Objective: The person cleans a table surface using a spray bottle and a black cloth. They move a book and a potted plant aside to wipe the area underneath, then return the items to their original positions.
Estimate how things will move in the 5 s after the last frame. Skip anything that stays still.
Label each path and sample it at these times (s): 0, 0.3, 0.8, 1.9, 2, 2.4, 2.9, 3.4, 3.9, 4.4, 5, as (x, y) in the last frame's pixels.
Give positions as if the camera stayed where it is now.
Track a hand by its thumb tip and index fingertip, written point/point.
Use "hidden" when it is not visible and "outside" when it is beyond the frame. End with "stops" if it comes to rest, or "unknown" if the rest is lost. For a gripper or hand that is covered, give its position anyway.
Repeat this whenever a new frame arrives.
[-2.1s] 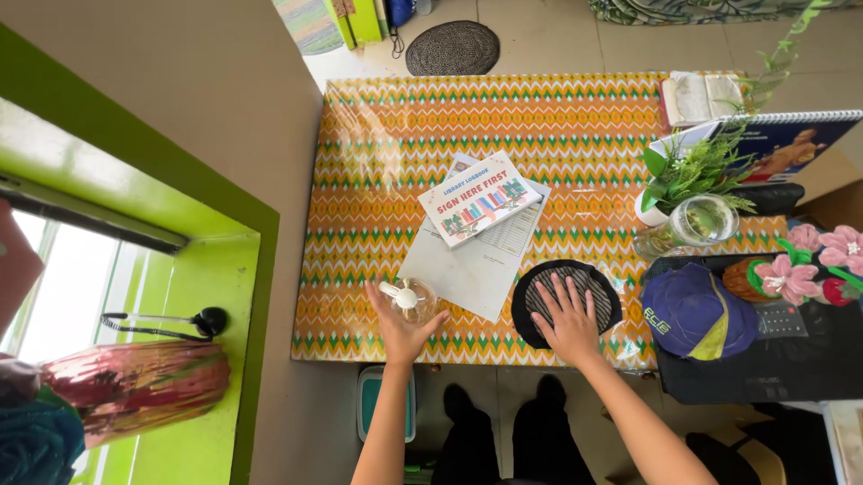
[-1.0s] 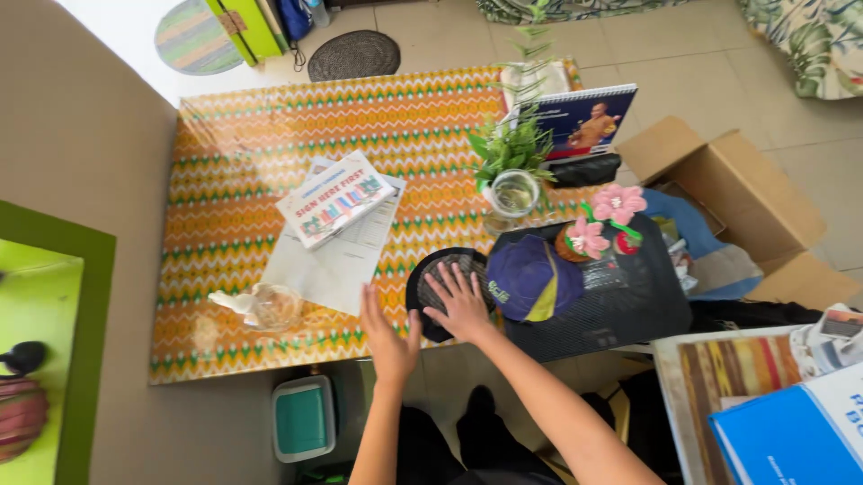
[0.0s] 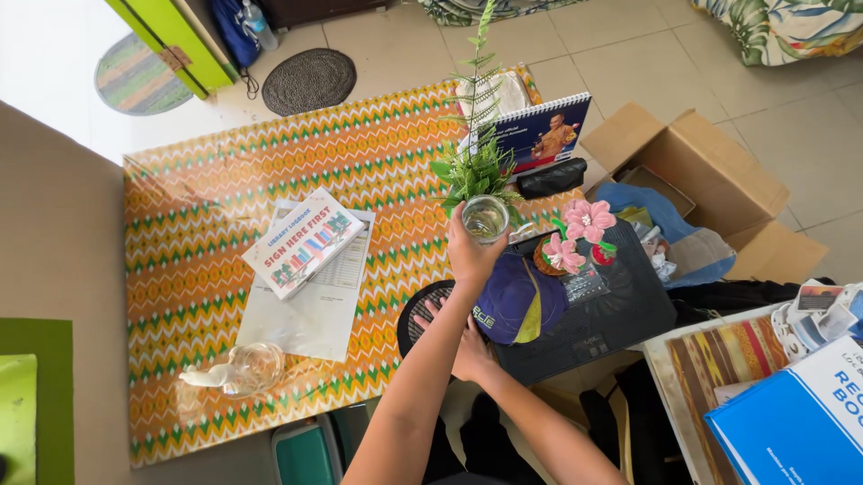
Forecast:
round black cloth: (429, 318) (425, 317) (422, 311) (323, 296) (322, 296) (321, 298) (321, 298) (398, 292) (443, 288) stops
tall clear glass vase: (484, 222) (462, 230) (360, 282) (121, 350) (119, 338) (113, 320) (106, 321) (135, 333) stops
green plant in white pot: (475, 175) (475, 175) (475, 175) (475, 175) (475, 175) (475, 175) (475, 175) (475, 175) (475, 175) (488, 182) (460, 190)
left hand: (507, 232)/(462, 203) (484, 238)/(437, 212) (385, 291)/(316, 273) (136, 339)/(66, 352) (135, 327)/(66, 338) (134, 308)/(63, 319) (143, 309)/(38, 333) (255, 304)/(198, 297) (462, 244)/(438, 219) (499, 212)/(465, 178) (480, 210)/(441, 184)
right hand: (429, 353)/(420, 316) (425, 346)/(418, 309) (394, 341)/(390, 314) (307, 309)/(303, 277) (307, 310)/(303, 278) (306, 313)/(303, 280) (305, 315)/(302, 282) (377, 311)/(371, 281) (424, 312)/(421, 278) stops

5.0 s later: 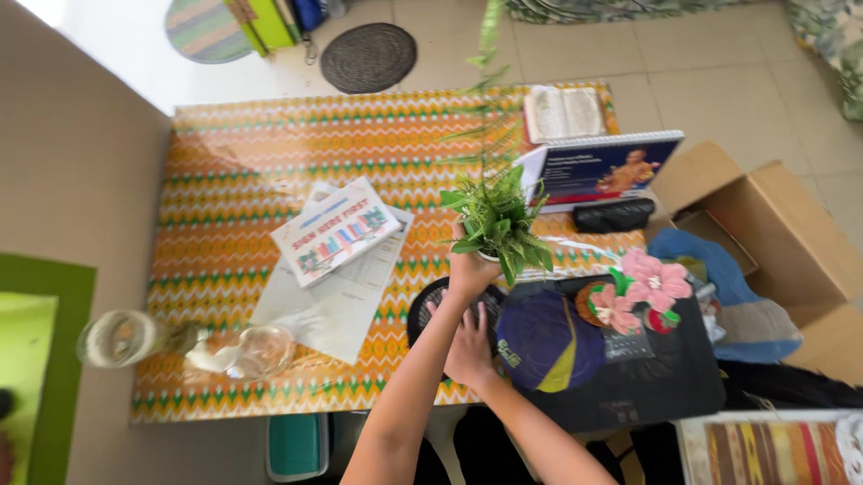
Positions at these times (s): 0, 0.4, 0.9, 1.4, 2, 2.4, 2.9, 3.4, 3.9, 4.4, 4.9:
clear spray bottle with white nozzle: (254, 353) (254, 353) (254, 353) (256, 331) (298, 305) (299, 306) (295, 301) (294, 322) (372, 311) (431, 270) (442, 271)
round black cloth: (454, 321) (438, 317) (353, 322) (357, 312) (357, 312) (357, 312) (357, 312) (359, 324) (425, 304) (452, 304) (452, 304)
green plant in white pot: (494, 224) (388, 243) (203, 268) (137, 269) (213, 268) (219, 272) (217, 290) stops
left hand: (512, 248)/(474, 212) (415, 280)/(363, 240) (254, 300)/(156, 264) (192, 295)/(105, 269) (255, 282)/(199, 264) (257, 292)/(207, 280) (302, 344)/(257, 308) (317, 340)/(263, 299) (395, 327)/(350, 282) (456, 280)/(411, 239) (469, 289)/(428, 232)
right hand: (430, 339)/(433, 301) (404, 325)/(413, 295) (327, 333)/(332, 295) (236, 353)/(254, 298) (285, 333)/(296, 283) (285, 331)/(298, 282) (289, 323)/(306, 280) (343, 333)/(347, 302) (419, 330)/(416, 298) (464, 293)/(464, 280) (487, 271)/(486, 260)

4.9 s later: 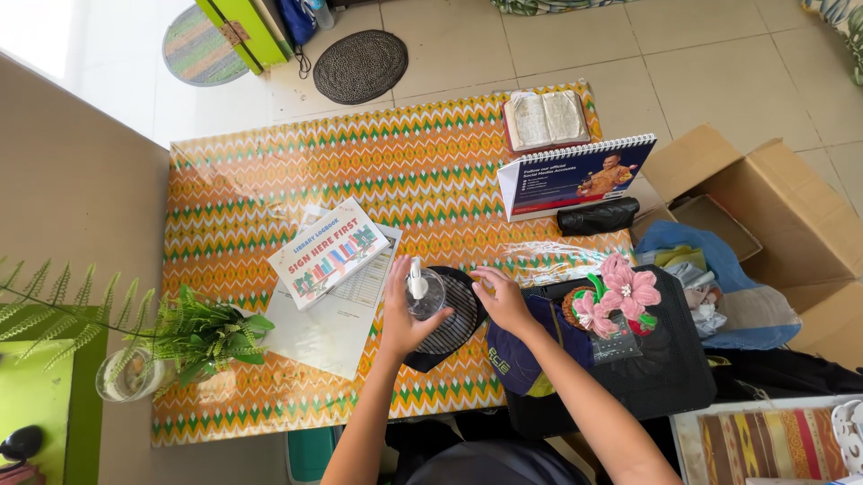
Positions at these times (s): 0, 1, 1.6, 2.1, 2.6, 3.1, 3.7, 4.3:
blue spiral desk calendar: (576, 178) (566, 185) (553, 184) (490, 173) (361, 214) (345, 233) (329, 246) (329, 246)
left hand: (451, 310)/(406, 258) (523, 197)/(516, 188) (498, 189)/(496, 181) (421, 182)/(422, 166) (303, 246)/(299, 229) (296, 264)/(292, 252) (366, 204)/(350, 189) (493, 174)/(481, 167)
right hand: (475, 284)/(474, 273) (529, 239)/(543, 226) (534, 232)/(555, 221) (556, 186)/(544, 176) (412, 161)/(418, 151) (337, 253)/(351, 232) (445, 212)/(452, 200) (560, 177)/(558, 178)

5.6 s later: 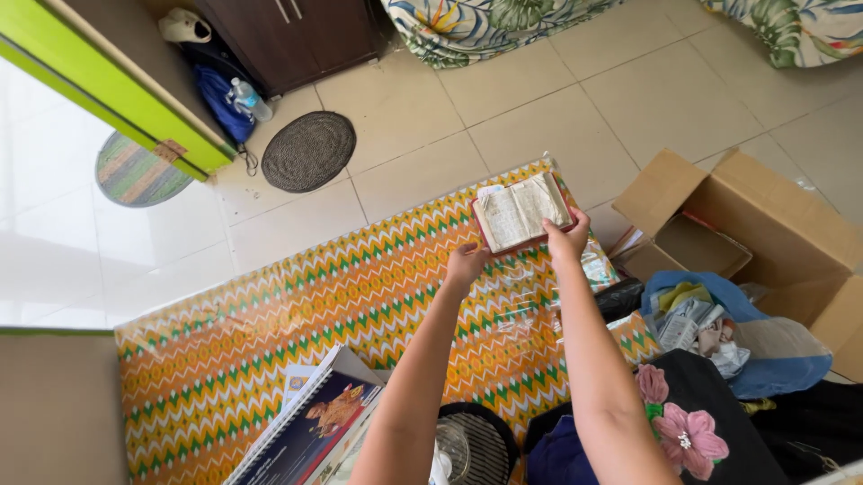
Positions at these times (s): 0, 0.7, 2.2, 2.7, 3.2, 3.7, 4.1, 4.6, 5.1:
left hand: (487, 250)/(477, 245) (497, 230)/(489, 232) (497, 241)/(489, 229) (504, 250)/(493, 240) (486, 255)/(482, 237) (499, 262)/(487, 248) (501, 247)/(486, 225) (504, 242)/(489, 219) (505, 233)/(490, 217)
right hand: (543, 221)/(569, 210) (546, 219)/(569, 207) (548, 220)/(564, 213) (542, 222)/(567, 215) (549, 223)/(558, 213) (568, 231)/(567, 227) (567, 232)/(565, 228) (566, 231)/(563, 224) (558, 223)/(560, 215)

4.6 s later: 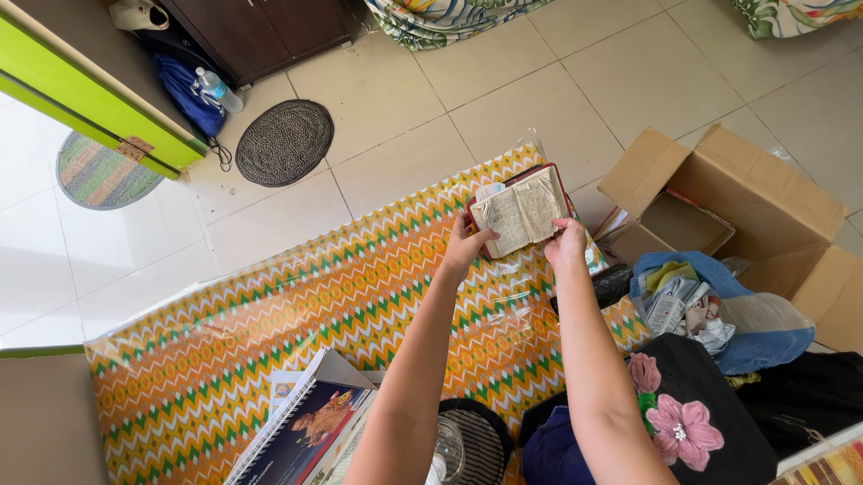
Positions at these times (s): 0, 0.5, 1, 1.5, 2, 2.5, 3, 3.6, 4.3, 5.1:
clear spray bottle with white nozzle: (446, 450) (446, 450) (446, 450) (446, 450) (449, 458) (439, 455) (465, 462) (433, 419) (434, 376) (442, 376)
round black cloth: (475, 441) (475, 441) (475, 441) (475, 441) (475, 441) (463, 435) (457, 467) (493, 343) (500, 336) (499, 333)
left hand: (496, 234)/(480, 210) (497, 225)/(481, 208) (482, 258)/(465, 245) (448, 334)/(441, 311) outside/(426, 435) outside/(426, 410) outside/(489, 408) (466, 459)/(406, 383) (475, 400)/(405, 355) (575, 353)/(581, 335)
right hand: (558, 219)/(555, 212) (550, 211)/(552, 203) (548, 237)/(552, 227) (503, 322)/(496, 316) (491, 425)/(485, 417) (463, 452)/(467, 421) outside/(448, 464) (466, 351)/(498, 322) (472, 344)/(489, 308) (481, 340)/(516, 315)

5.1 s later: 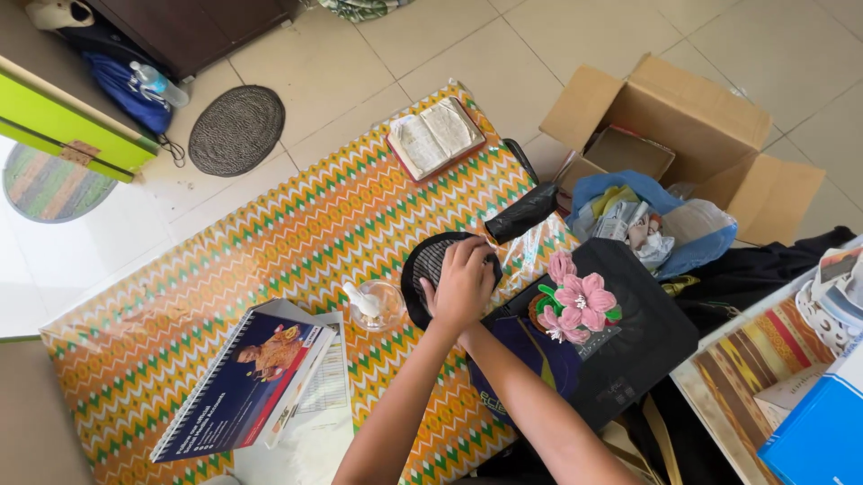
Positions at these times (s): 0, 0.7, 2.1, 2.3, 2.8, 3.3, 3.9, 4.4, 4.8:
round black cloth: (446, 279) (456, 269) (463, 273) (464, 272) (473, 219) (461, 211) (375, 195) (388, 229) (378, 195)
black folded umbrella: (520, 214) (464, 219) (349, 270) (352, 274) (336, 274) stops
left hand: (488, 267)/(489, 249) (460, 248)/(441, 232) (336, 302)/(323, 293) (343, 318)/(322, 304) (387, 326)/(332, 291) (391, 322)/(342, 290) (391, 319)/(343, 284) (386, 313)/(342, 275) (390, 323)/(350, 284)
right hand: (422, 282)/(450, 253) (441, 273)/(458, 252) (438, 276)/(455, 235) (436, 275)/(457, 233) (448, 209)/(477, 182) (435, 207)/(453, 178) (358, 201)/(356, 171) (367, 240)/(369, 210) (361, 201)/(364, 172)

